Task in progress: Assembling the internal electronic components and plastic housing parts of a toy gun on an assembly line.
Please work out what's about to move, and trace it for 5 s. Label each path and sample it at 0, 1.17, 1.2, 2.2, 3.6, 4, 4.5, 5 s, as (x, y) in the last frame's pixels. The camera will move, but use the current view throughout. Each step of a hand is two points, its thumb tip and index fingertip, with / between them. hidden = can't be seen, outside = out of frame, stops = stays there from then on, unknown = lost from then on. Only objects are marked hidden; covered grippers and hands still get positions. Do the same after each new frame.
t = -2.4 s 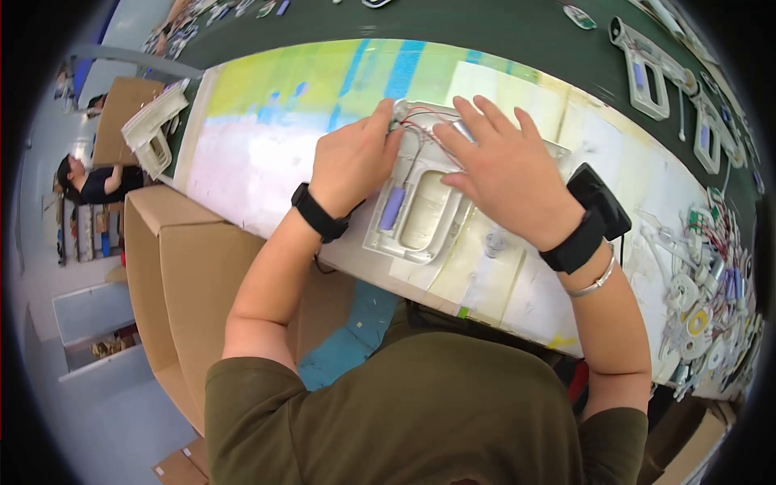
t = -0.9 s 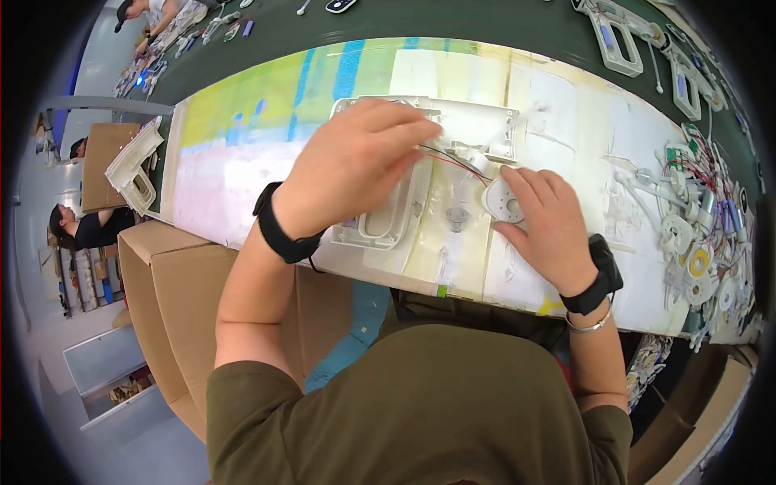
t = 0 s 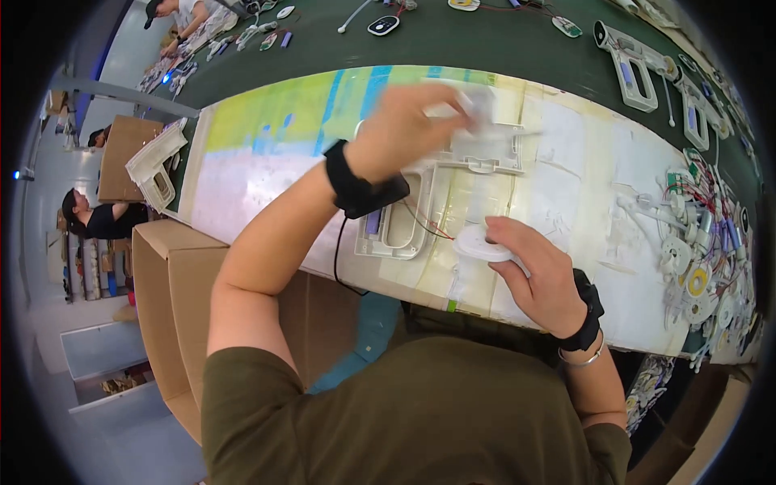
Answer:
white toy gun housing half: (424, 172) (424, 172) (424, 172) (437, 190) (432, 204) stops
wired motor, battery and nozzle assembly: (455, 145) (453, 140) (448, 140) (445, 162) (483, 164) (485, 170) (503, 158) (509, 159)
left hand: (459, 119)/(463, 117) (433, 123)/(433, 90) (426, 138)/(428, 101) (426, 203)/(427, 145) (465, 175)/(462, 166) (463, 173)/(460, 170) (466, 161)/(463, 164) (468, 166)/(464, 165)
right hand: (491, 261)/(495, 234) (525, 129)/(541, 123) (526, 132)/(544, 135) (526, 158)/(548, 169) (499, 181)/(501, 169) (488, 187)/(495, 172) (537, 155)/(524, 139) (536, 154)/(525, 146)

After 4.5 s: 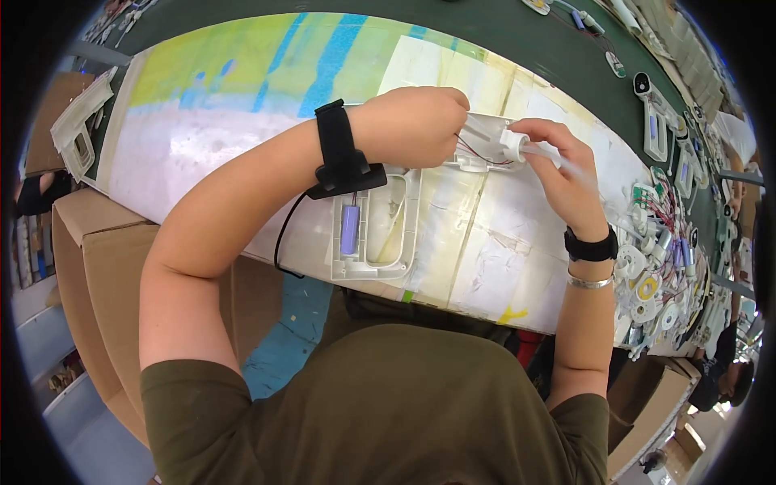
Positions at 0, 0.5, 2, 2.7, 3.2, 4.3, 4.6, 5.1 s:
white toy gun housing half: (410, 179) (410, 179) (419, 184) (438, 199) (432, 202) (431, 179) (448, 155) outside
wired motor, battery and nozzle assembly: (485, 142) (491, 145) (434, 145) (455, 158) (453, 160) (440, 143) (454, 123) outside
left hand: (441, 137)/(435, 139) (441, 142)/(435, 140) (391, 166)/(390, 154) (423, 170)/(442, 123) (429, 179)/(449, 134) (346, 83)/(353, 75) (416, 250)/(412, 173) (382, 36)/(358, 7)
right hand: (526, 147)/(514, 127) (524, 146)/(512, 134) (456, 166)/(458, 139) (471, 197)/(480, 186) (470, 197)/(467, 190) (476, 182)/(479, 179) (486, 170)/(486, 156) (487, 183)/(494, 164)

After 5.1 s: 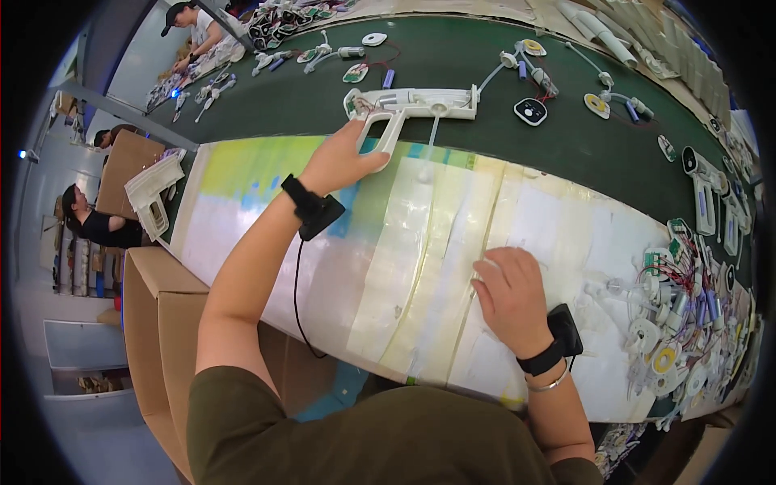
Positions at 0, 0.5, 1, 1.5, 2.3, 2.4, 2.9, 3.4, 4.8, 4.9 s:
white toy gun housing half: (406, 109) (443, 74) stops
wired motor, battery and nozzle assembly: (406, 99) (465, 60) stops
white toy gun housing half: (153, 190) (153, 190) (153, 190) (153, 190) (149, 189) (151, 186) (155, 185) (251, 110) (469, 250) (463, 248)
wired motor, battery and nozzle assembly: (349, 53) (349, 53) (349, 53) (349, 53) (349, 53) (349, 53) (349, 53) (349, 53) (387, 39) (360, 21)
left hand: (388, 156)/(370, 126) (402, 43)/(423, 55) (406, 117)/(453, 140) (309, 119)/(310, 113) (161, 199)/(155, 197) (154, 195)/(144, 199) (157, 194)/(151, 203) (227, 131)/(234, 136) (379, 41)/(364, 36) (355, 12)/(339, 12)
right hand: (482, 282)/(483, 266) (451, 299)/(458, 263) (408, 302)/(418, 251) (472, 306)/(469, 271) (357, 311)/(333, 281) (358, 312)/(335, 282) (350, 310)/(330, 281) (337, 303)/(328, 281) (437, 317)/(441, 288) (441, 315)/(443, 287)

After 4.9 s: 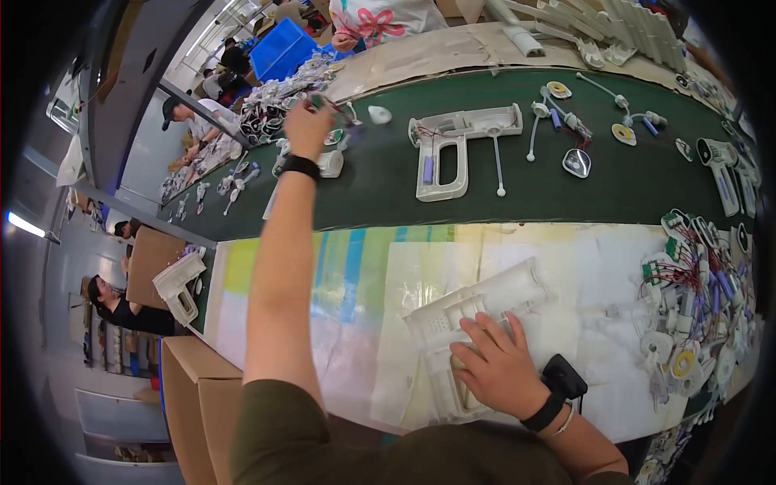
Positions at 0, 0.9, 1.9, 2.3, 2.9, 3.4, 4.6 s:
white toy gun housing half: (467, 315) (507, 335) (471, 317) (449, 329) stops
wired motor, battery and nozzle assembly: (337, 116) (477, 377) (630, 379) (536, 340) (510, 347) (506, 367) (517, 377)
left hand: (330, 108)/(317, 109) (439, 396)/(453, 347) (453, 366)/(471, 337) (478, 296)/(505, 269) (480, 293)/(471, 241) (491, 328)/(487, 275) (485, 333)/(494, 276)
right hand: (460, 374)/(457, 351) (470, 426)/(468, 392) (642, 425)/(599, 413) (541, 364)/(522, 343) (517, 376)/(521, 332) (556, 401)/(567, 381) (569, 388)/(548, 382)

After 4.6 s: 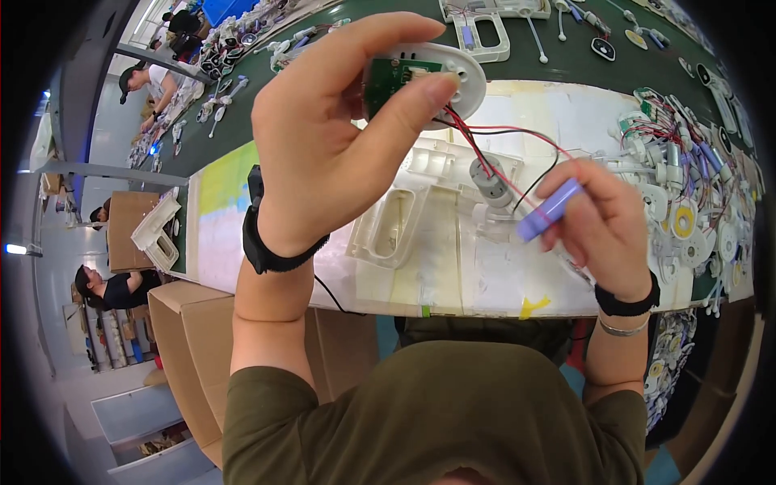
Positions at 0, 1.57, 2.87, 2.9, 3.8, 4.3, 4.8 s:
wired motor, battery and nozzle assembly: (489, 179) (442, 194) (411, 179) (416, 178) (427, 185) (432, 168) (430, 172)
left hand: (425, 89)/(417, 28) (371, 159)/(369, 139) (360, 182)/(353, 149) (362, 183)/(356, 150) (373, 185)/(366, 154) (372, 176)/(367, 141) (366, 178)/(358, 146)
right hand: (556, 191)/(529, 192) (444, 216)/(439, 188) (428, 193)/(430, 166) (430, 194)/(432, 167) (438, 200)/(440, 172) (439, 182)/(440, 156) (439, 189)/(441, 162)

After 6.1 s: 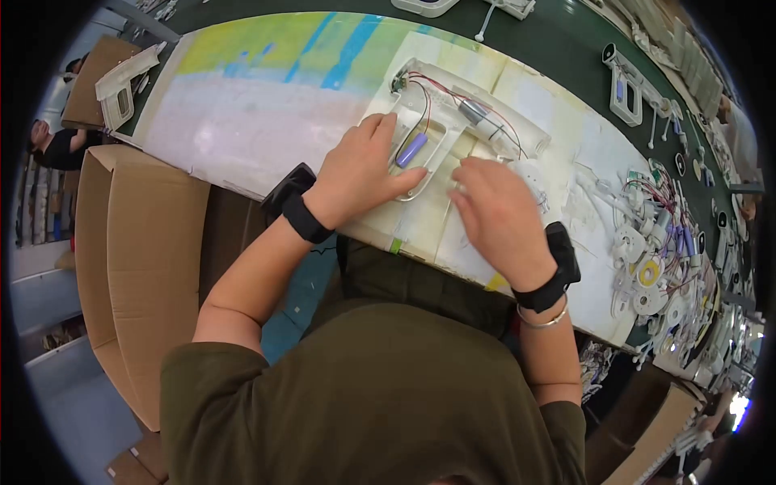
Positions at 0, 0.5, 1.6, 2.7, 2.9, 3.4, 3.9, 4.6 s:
white toy gun housing half: (449, 124) (446, 129) (449, 129) (438, 143) (428, 131) (419, 141) (473, 129) (473, 129)
wired motor, battery and nozzle assembly: (477, 115) (477, 115) (473, 113) (417, 114) (411, 112) (411, 92) (477, 116) (490, 123)
left hand: (417, 174)/(388, 115) (416, 176)/(388, 126) (405, 134)/(404, 120) (397, 166)/(405, 148) (391, 167)/(396, 139) (390, 164)/(409, 133) (429, 118)/(447, 81) (479, 142)/(496, 134)
right hand: (463, 191)/(467, 173) (485, 202)/(483, 198) (460, 225)/(462, 209) (440, 117)/(432, 114) (434, 118)/(429, 118) (430, 123)/(425, 125) (541, 188)/(551, 171) (553, 175)/(560, 165)

